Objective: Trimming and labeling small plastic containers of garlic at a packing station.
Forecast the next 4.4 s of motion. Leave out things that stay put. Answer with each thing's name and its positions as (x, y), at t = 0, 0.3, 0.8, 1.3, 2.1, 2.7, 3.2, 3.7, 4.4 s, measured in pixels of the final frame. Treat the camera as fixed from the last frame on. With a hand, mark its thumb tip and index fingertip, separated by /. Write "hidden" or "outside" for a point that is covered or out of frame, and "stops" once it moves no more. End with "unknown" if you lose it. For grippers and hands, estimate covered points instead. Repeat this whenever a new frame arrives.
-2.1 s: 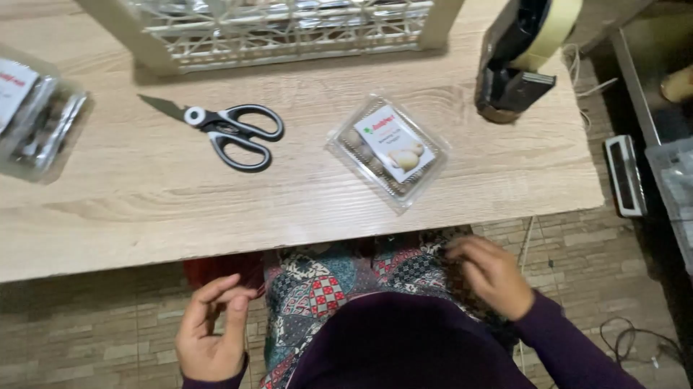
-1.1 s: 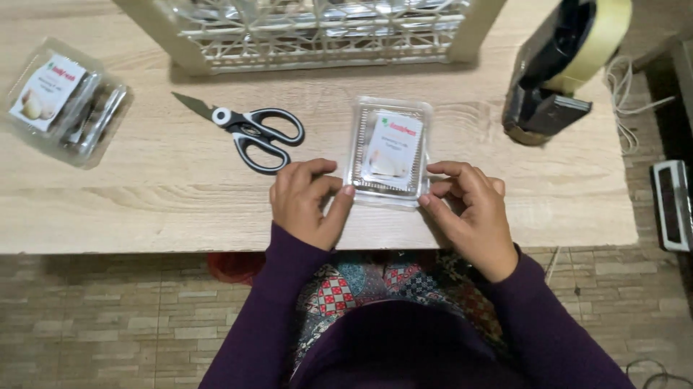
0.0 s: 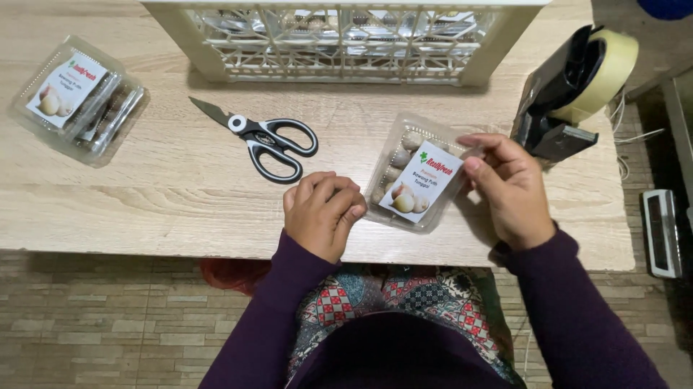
clear plastic garlic container with label: (419, 176) (396, 179) (247, 219) (318, 186) (352, 187) (380, 179) (415, 126) (338, 100) (325, 94)
black and white scissors: (254, 133) (254, 133) (245, 133) (390, 149) (436, 101) (478, 87) (589, 52) (472, 85) (426, 109)
left hand: (364, 206)/(359, 211) (319, 190)/(331, 188) (197, 236)/(150, 212) (279, 194)/(240, 146) (337, 169)/(316, 130) (362, 87)/(373, 76) (295, 99)/(406, 65) (345, 102)/(332, 61) (324, 99)/(308, 79)
right hand: (468, 159)/(464, 138) (449, 169)/(446, 164) (268, 168)/(258, 141) (387, 177)/(377, 121) (401, 142)/(417, 98) (425, 123)/(456, 92) (504, 64)/(555, 48) (439, 117)/(442, 110) (412, 143)/(404, 103)

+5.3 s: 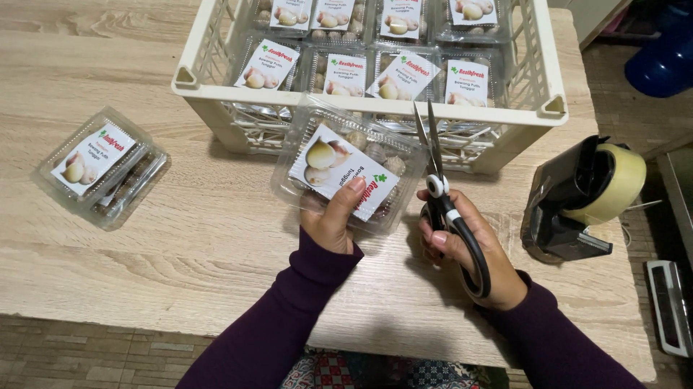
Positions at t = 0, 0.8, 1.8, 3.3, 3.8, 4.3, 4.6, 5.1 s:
clear plastic garlic container with label: (348, 168) (346, 167) (353, 174) (368, 221) (371, 216) (362, 196) (340, 167) (142, 218)
black and white scissors: (444, 203) (439, 206) (448, 199) (455, 204) (470, 189) (468, 188) (467, 186) (445, 212)
left hand: (360, 182)/(347, 161) (361, 181)/(343, 153) (377, 191)/(370, 160) (365, 236)/(382, 205) (376, 230)/(379, 201) (365, 210)/(364, 174) (338, 174)/(347, 153) (132, 216)/(165, 203)
right hand: (431, 235)/(422, 195) (424, 238)/(416, 200) (439, 228)/(431, 197) (452, 240)/(443, 203) (464, 222)/(451, 186) (462, 222)/(447, 187) (462, 224)/(449, 188) (432, 233)/(430, 196)

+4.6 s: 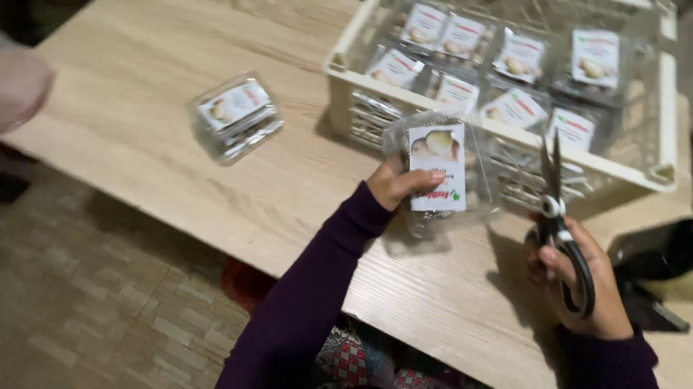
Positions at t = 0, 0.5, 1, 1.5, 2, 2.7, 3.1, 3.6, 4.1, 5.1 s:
clear plastic garlic container with label: (442, 171) (249, 166) stops
black and white scissors: (557, 221) (519, 241) (481, 227) (494, 228) stops
clear plastic garlic container with label: (593, 64) (593, 64) (593, 64) (593, 62) (603, 51) (448, 233) (447, 237) (449, 245) (453, 256) (422, 260)
left hand: (439, 176)/(448, 162) (246, 160)/(267, 160) (284, 171)/(329, 187) (580, 64)/(544, 46) (590, 50)/(580, 51) (449, 254)/(440, 204) (441, 259)/(436, 206) (441, 265)/(442, 215) (443, 278)/(452, 226) (483, 215)/(494, 198)
right hand: (542, 254)/(535, 220) (501, 259)/(507, 225) (499, 251)/(493, 237) (514, 243)/(512, 219) (508, 238)/(505, 222) (518, 235)/(513, 223) (518, 242)/(514, 217) (520, 241)/(514, 226) (516, 242)/(515, 231) (481, 251)/(483, 250)

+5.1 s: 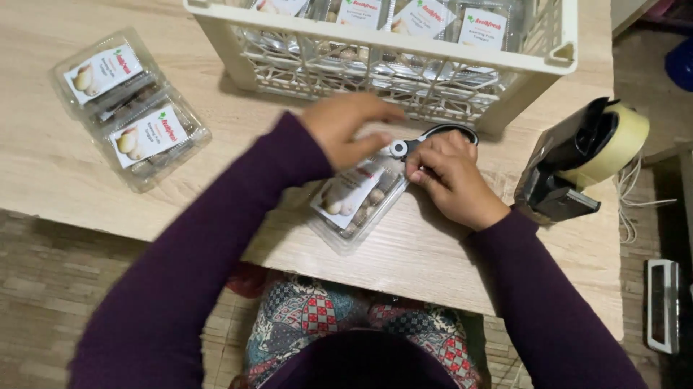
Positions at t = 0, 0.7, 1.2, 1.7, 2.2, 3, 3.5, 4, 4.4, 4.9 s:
clear plastic garlic container with label: (355, 199) (347, 207) (347, 207) (351, 205) (352, 201) (360, 204) (363, 201) (369, 185) (370, 198) (369, 211)
left hand: (391, 137)/(402, 117) (389, 170)/(384, 176) (385, 166)/(382, 174) (386, 161)/(385, 168) (389, 154)/(385, 160) (404, 157)/(401, 158) (412, 156)/(404, 156) (390, 128)/(393, 128) (388, 142)/(403, 137) (404, 153)/(411, 145)
right hand: (408, 176)/(411, 175) (404, 178)/(406, 178) (398, 174)/(400, 173) (414, 169)/(414, 174) (405, 168)/(403, 171) (417, 167)/(412, 168) (420, 170)/(416, 176) (433, 171)/(431, 170) (432, 155)/(426, 165) (429, 145)/(415, 144)

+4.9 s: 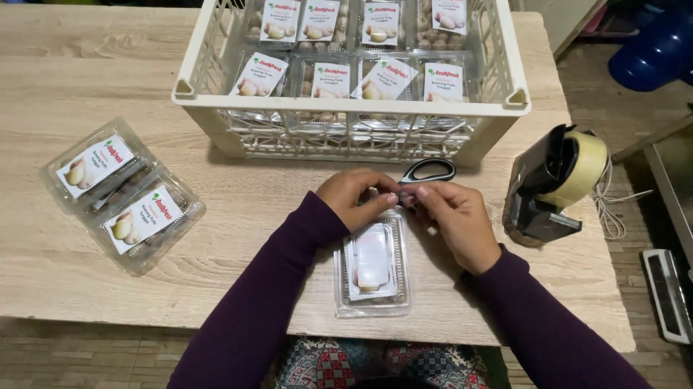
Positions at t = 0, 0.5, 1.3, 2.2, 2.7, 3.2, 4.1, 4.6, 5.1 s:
left hand: (396, 200)/(400, 191) (410, 204)/(409, 195) (416, 204)/(409, 176) (398, 183)/(396, 180) (400, 188)/(399, 184) (398, 190)/(394, 193) (417, 204)/(410, 165) (411, 197)/(419, 163) (415, 212)/(429, 164)
right hand: (417, 190)/(404, 189) (410, 202)/(402, 192) (419, 199)/(413, 189) (424, 202)/(405, 182) (408, 212)/(399, 187) (422, 203)/(407, 178) (412, 199)/(411, 188) (420, 194)/(417, 184) (467, 196)/(459, 196)

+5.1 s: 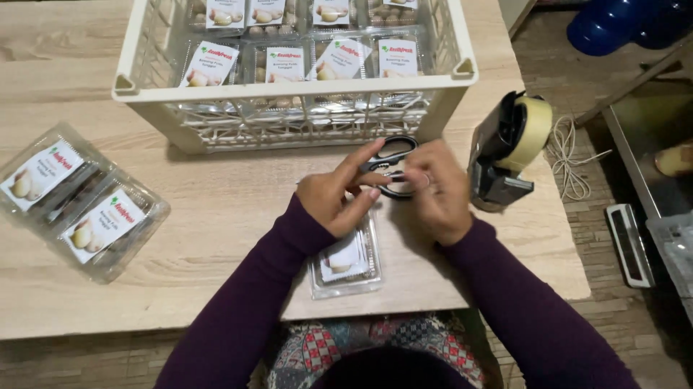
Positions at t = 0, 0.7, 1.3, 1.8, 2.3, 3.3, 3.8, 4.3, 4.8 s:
clear plastic garlic container with label: (344, 254) (344, 255) (360, 263) (320, 284) stops
left hand: (369, 190)/(377, 143) (375, 297)/(385, 296) (339, 301)/(367, 262) (477, 284)/(482, 269) (509, 225)/(492, 197) (499, 223)/(490, 197) (521, 225)/(520, 219) (516, 245)/(515, 249) (500, 341)/(513, 323)
right hand: (416, 170)/(410, 171) (598, 267)/(611, 256) (498, 226)/(508, 201) (526, 190)/(519, 193) (515, 190)/(510, 200) (532, 289)/(521, 296) (527, 282)/(516, 290) (523, 298)/(514, 303) (496, 319)/(479, 297)

